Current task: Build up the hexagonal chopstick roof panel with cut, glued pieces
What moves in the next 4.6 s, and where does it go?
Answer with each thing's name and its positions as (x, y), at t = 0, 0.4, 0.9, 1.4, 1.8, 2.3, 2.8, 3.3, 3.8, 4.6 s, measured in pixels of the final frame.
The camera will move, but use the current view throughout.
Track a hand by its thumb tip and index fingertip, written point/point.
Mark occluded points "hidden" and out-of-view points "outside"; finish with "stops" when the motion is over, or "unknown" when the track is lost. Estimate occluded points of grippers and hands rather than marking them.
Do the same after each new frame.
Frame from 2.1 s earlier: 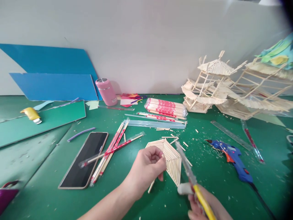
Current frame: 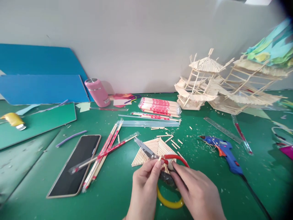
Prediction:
scissors with red and yellow handles: (158, 161) (155, 161) (159, 162) (156, 160) (156, 160) (152, 158) (155, 161) (160, 161) (182, 167) (185, 189)
short cut chopstick piece: (160, 159) (158, 157) (158, 157) (157, 156) (156, 157) (156, 157) (160, 162) (163, 164) (149, 159) (157, 171)
left hand: (163, 162)/(167, 160) (160, 158)/(164, 161) (161, 159)/(164, 160) (160, 158)/(163, 161) (159, 159)/(163, 161) (157, 161)/(162, 162) (162, 167)/(165, 163) (165, 170)/(168, 164) (151, 160)/(155, 166) (158, 172)/(161, 184)
right hand: (176, 173)/(172, 164) (189, 172)/(185, 162) (181, 167)/(174, 160) (186, 167)/(184, 155) (182, 165)/(177, 160) (179, 174)/(175, 171) (171, 178)/(170, 162) (163, 177)/(164, 170) (181, 183)/(182, 164) (186, 212)/(184, 179)

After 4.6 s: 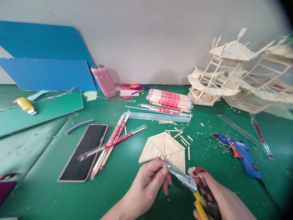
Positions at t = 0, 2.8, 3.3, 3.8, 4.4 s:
scissors with red and yellow handles: (194, 186) hidden hidden (204, 190) hidden
short cut chopstick piece: (168, 167) (169, 169) (169, 172) (173, 176) (154, 148)
left hand: (169, 169)/(172, 181) (171, 170)/(174, 183) (173, 174)/(177, 184) (172, 175)/(175, 183) (153, 154)/(157, 152)

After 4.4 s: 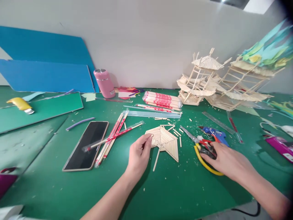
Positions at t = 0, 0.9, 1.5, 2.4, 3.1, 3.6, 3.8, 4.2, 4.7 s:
short cut chopstick piece: (152, 136) (164, 146) (164, 149) (164, 153) (163, 151) stops
left hand: (151, 139)/(155, 139) (161, 147)/(164, 150) (159, 157)/(161, 159) (158, 156)/(161, 154) (160, 150)/(160, 157) stops

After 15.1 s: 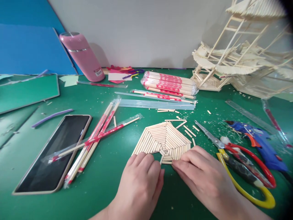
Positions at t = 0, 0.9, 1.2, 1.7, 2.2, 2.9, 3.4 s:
left hand: (160, 169)/(159, 178) (160, 169)/(161, 176) (160, 169)/(160, 177) (161, 163)/(160, 175) stops
right hand: (180, 165)/(172, 168) (179, 162)/(178, 157) (179, 163)/(179, 158) (178, 162)/(180, 160) stops

